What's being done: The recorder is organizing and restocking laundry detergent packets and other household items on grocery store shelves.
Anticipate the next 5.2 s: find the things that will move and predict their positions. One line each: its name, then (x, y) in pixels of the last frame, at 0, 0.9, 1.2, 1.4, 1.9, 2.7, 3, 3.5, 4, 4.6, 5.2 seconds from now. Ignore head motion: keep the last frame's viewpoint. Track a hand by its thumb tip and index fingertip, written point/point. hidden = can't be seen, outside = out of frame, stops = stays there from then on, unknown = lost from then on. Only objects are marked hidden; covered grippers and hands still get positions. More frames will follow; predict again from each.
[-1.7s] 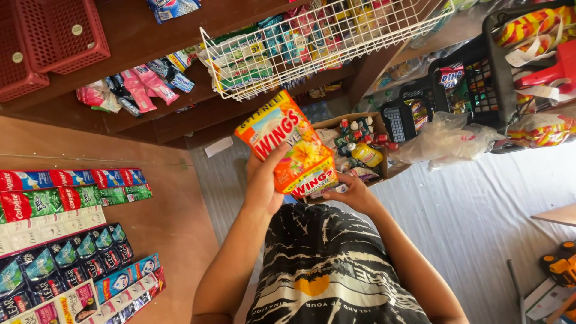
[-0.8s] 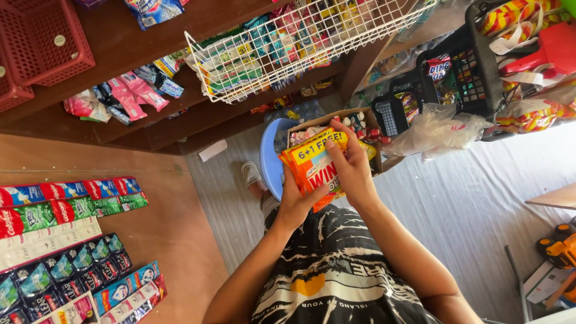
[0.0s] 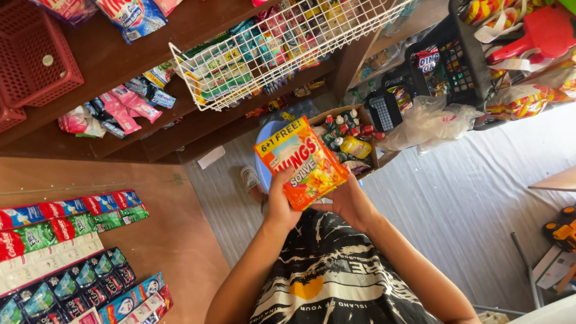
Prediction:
orange Wings Solve detergent sachet bundle: (301, 165) (311, 186) (311, 179) (311, 179) (334, 194) (340, 188) (340, 185) (337, 186) (327, 198) (321, 197) (313, 188)
left hand: (287, 169)/(297, 154) (291, 178)/(282, 156) (289, 180)/(280, 158) (282, 180)/(284, 160) (311, 181)/(311, 167) (316, 187)/(318, 171) (328, 198)/(321, 175) (310, 190)/(314, 171) (307, 187)/(311, 172) (307, 193)/(302, 170) (285, 183)/(295, 170)
right hand: (346, 168)/(319, 166) (352, 196)/(336, 184) (347, 179)/(337, 163) (342, 174)/(343, 157) (339, 209)/(354, 174) (358, 180)/(355, 180) (365, 171)/(366, 170) (358, 181)/(369, 165) (341, 220)/(337, 202) (334, 215)/(327, 208) (336, 192)/(344, 165)

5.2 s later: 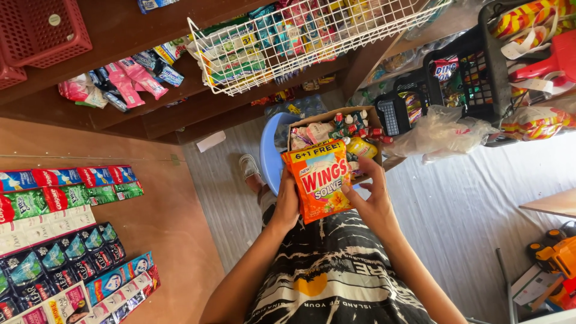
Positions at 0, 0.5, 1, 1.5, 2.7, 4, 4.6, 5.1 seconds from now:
orange Wings Solve detergent sachet bundle: (320, 180) (327, 186) (312, 187) (288, 186) (244, 124) outside outside (236, 8)
left hand: (292, 172)/(303, 160) (326, 190)/(316, 158) (317, 200)/(314, 172) (270, 179)/(283, 171) (238, 123)/(214, 105) outside (211, 15)/outside outside
right hand: (343, 187)/(355, 161) (336, 190)/(353, 159) (329, 182)/(348, 145) (295, 213)/(322, 159) (283, 155)/(297, 115) (226, 38)/(243, 17) (224, 25)/(246, 8) (217, 22)/outside

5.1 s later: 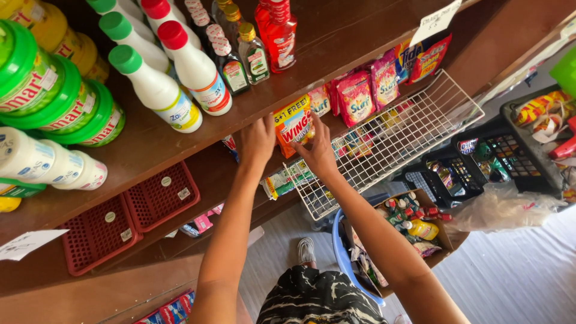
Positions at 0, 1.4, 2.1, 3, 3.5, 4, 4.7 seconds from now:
orange Wings Solve detergent sachet bundle: (294, 126) (306, 120) (373, 208) stops
purple Wings detergent sachet bundle: (373, 257) (373, 257) (373, 257) (373, 257) (373, 257) (373, 257) (421, 260)
left hand: (273, 114)/(263, 111) (262, 78)/(253, 67) (253, 149)/(219, 135) (385, 247)/(374, 256) (389, 271)/(386, 263) (408, 296)/(399, 284) (408, 303)/(395, 291)
right hand: (293, 144)/(314, 111) (288, 141)/(308, 107) (301, 159)/(323, 131) (399, 268)/(394, 270) (437, 282)/(428, 281) (418, 257)/(411, 245) (422, 252)/(421, 249)

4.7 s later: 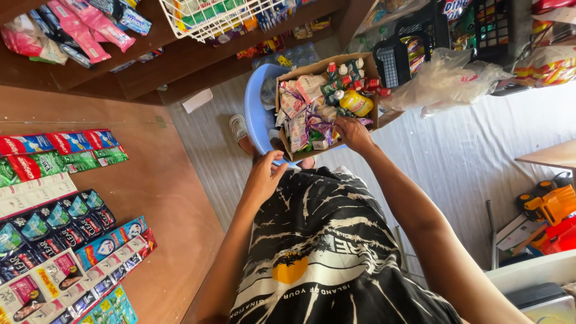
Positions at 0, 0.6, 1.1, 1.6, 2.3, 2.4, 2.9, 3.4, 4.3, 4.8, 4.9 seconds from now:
purple Wings detergent sachet bundle: (315, 124) (324, 140) (347, 163) (313, 163) (315, 134) (312, 137) (305, 127) (291, 131) (260, 117) (262, 127) (262, 134)
left hand: (287, 164)/(281, 153) (298, 162)/(290, 144) (345, 186)/(337, 130) (309, 156)/(309, 143) (309, 166)/(276, 116) (317, 159)/(288, 117) (290, 138)/(284, 114) (269, 127)/(279, 111) (258, 124)/(241, 103) (228, 106)/(233, 93) (228, 105)/(236, 92)
right hand: (335, 127)/(336, 124) (345, 136)/(347, 138) (364, 144)/(362, 149) (331, 159)/(323, 146) (333, 121)/(343, 92) (316, 126)/(324, 98) (312, 114)/(318, 82) (313, 138)/(325, 118) (297, 159)/(297, 126) (298, 159)/(298, 145) (306, 178)/(294, 148)

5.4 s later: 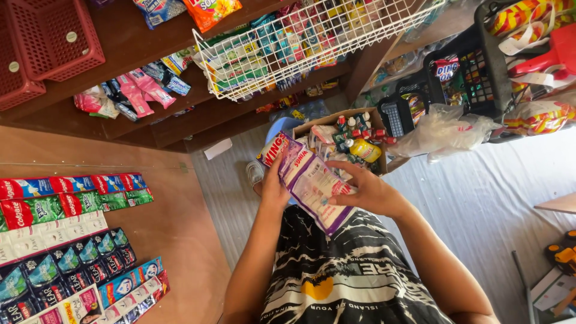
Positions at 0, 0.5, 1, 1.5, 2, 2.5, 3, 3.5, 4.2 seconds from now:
purple Wings detergent sachet bundle: (304, 180) (321, 180) (324, 170) (313, 168) (279, 156) (310, 183) (312, 181) (318, 194) (318, 204)
left hand: (278, 153)/(283, 147) (295, 167)/(288, 147) (290, 170)/(298, 155) (318, 186)/(304, 156) (242, 140)/(241, 129) (297, 184)/(299, 161) (308, 181)/(307, 162) (308, 184)/(313, 176) (308, 186)/(315, 181)
right hand: (331, 198)/(329, 162) (342, 172)/(330, 167) (335, 192)/(339, 163) (320, 197)/(319, 168) (336, 190)/(334, 173) (348, 170)/(339, 160) (333, 166)/(329, 155) (337, 176)/(328, 175) (331, 185)/(323, 170)

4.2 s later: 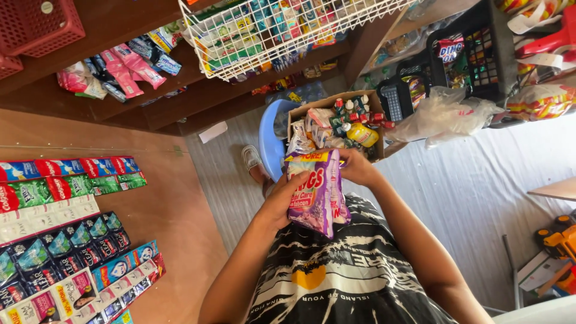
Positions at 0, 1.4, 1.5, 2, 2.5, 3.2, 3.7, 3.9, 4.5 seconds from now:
purple Wings detergent sachet bundle: (315, 191) (289, 169) (291, 162) (279, 149) (299, 176) (281, 167) (229, 146) (185, 114) (120, 13)
left hand: (304, 173)/(312, 168) (291, 191)/(282, 146) (291, 171)/(274, 136) (259, 144)/(263, 132) (288, 175)/(286, 152) (279, 163)/(266, 149) (231, 145)/(197, 131) (190, 118)/(145, 99) (118, 10)/outside
right hand: (328, 172)/(320, 156) (333, 158)/(324, 146) (325, 165)/(315, 157) (323, 177)/(331, 154) (328, 150)/(315, 133) (294, 177)/(306, 127) (236, 162)/(241, 111) (203, 134)/(202, 86) (132, 25)/outside

